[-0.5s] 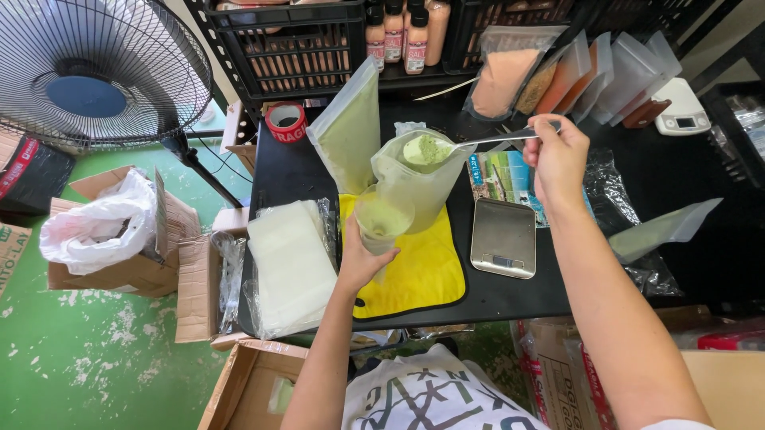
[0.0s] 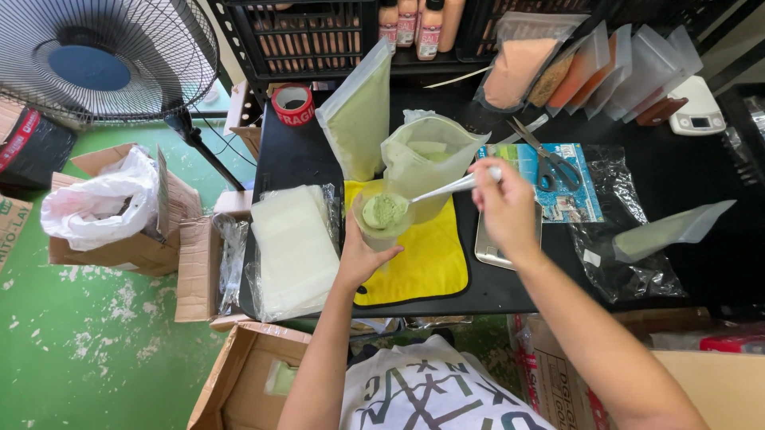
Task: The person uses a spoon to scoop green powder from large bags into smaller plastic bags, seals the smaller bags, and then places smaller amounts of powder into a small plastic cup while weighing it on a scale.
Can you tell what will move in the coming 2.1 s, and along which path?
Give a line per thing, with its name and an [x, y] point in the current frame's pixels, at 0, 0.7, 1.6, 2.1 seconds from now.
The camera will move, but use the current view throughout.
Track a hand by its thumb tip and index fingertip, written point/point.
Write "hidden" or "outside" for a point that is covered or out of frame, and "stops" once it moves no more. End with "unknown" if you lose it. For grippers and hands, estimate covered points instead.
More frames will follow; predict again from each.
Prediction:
metal spoon: [430, 195] [418, 237] [415, 240] [413, 248]
small clear plastic cup with funnel top: [380, 220] [380, 227] [380, 230] [373, 236]
left hand: [406, 247]/[361, 192] [399, 249]/[356, 193] [405, 263]/[345, 199] [389, 263]/[348, 204]
right hand: [482, 170]/[470, 171] [451, 254]/[439, 252] [443, 267]/[434, 263] [440, 278]/[431, 274]

